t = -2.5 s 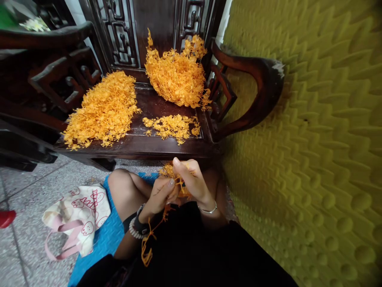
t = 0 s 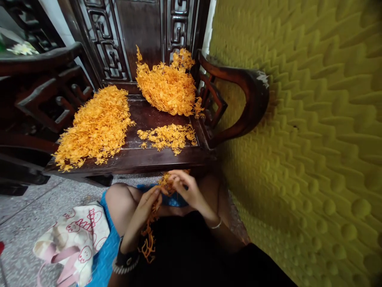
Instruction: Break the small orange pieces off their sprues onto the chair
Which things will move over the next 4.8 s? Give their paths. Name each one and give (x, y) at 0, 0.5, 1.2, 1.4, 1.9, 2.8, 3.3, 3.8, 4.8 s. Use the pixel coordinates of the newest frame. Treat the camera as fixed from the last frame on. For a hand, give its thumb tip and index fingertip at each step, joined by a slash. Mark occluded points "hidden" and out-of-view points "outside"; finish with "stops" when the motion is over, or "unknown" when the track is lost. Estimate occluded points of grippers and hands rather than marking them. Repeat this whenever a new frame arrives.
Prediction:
orange plastic sprue: (156, 206) (153, 241) (183, 190) (183, 231) (202, 260) (201, 192) (201, 188) (189, 195) (208, 253)
right hand: (174, 178)/(170, 175) (227, 220)/(230, 230) (181, 200)/(177, 183) (166, 200)/(168, 207) (184, 251)/(196, 253) (205, 175)/(202, 183) (199, 172)/(197, 180) (180, 199)/(180, 207) (224, 259)/(229, 259)

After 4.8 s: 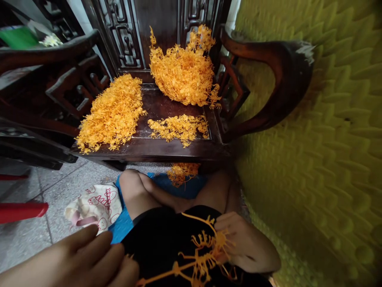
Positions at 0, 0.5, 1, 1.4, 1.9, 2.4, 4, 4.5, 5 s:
orange plastic sprue: (206, 251) (203, 249) (211, 178) (218, 170) (217, 168) (216, 168) (206, 173) (235, 171) (212, 168)
small orange plastic piece: hidden hidden (143, 146) (173, 123) hidden hidden hidden hidden hidden
small orange plastic piece: hidden hidden hidden hidden hidden hidden (178, 171) (111, 178) hidden
right hand: (222, 263)/(230, 263) (222, 262)/(230, 267) (213, 176)/(214, 193) (221, 166)/(214, 180) (221, 165)/(215, 179) (219, 165)/(213, 178) (214, 163)/(212, 186) (265, 160)/(252, 182) (221, 157)/(215, 179)

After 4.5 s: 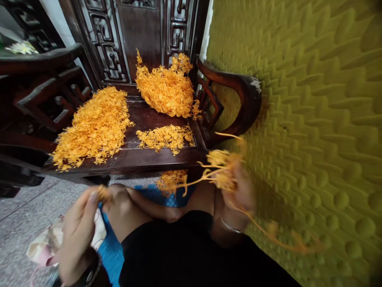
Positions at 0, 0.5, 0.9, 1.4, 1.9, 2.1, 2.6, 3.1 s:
orange plastic sprue: (222, 171) (203, 171) (199, 174) (193, 189) (217, 180) (216, 179) (211, 175) (204, 173)
left hand: (106, 185)/(115, 182) (161, 140)/(158, 131) (189, 156)/(194, 150) (182, 187)/(172, 198) (145, 133)/(140, 139) (159, 131)/(158, 129) (162, 132)/(156, 132) (184, 154)/(180, 125)
right hand: (242, 160)/(234, 178) (210, 161)/(206, 181) (201, 164)/(201, 184) (196, 188)/(203, 206) (226, 175)/(221, 191) (224, 170)/(217, 187) (218, 165)/(210, 181) (210, 165)/(198, 177)

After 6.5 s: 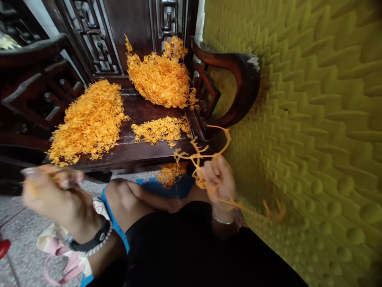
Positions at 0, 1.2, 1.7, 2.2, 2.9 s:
orange plastic sprue: (204, 163) (198, 182) hidden hidden hidden
small pile of orange pieces: (162, 130) (162, 130) (162, 130) (170, 127) (159, 124)
small orange plastic pieces bunch: (37, 185) (67, 181) hidden hidden hidden
left hand: (99, 163)/(116, 161) (80, 188)/(81, 178) (159, 122)/(159, 122) (161, 129)/(146, 111) (164, 134)/(158, 117)
right hand: (222, 153)/(220, 173) (202, 178)/(204, 188) unknown

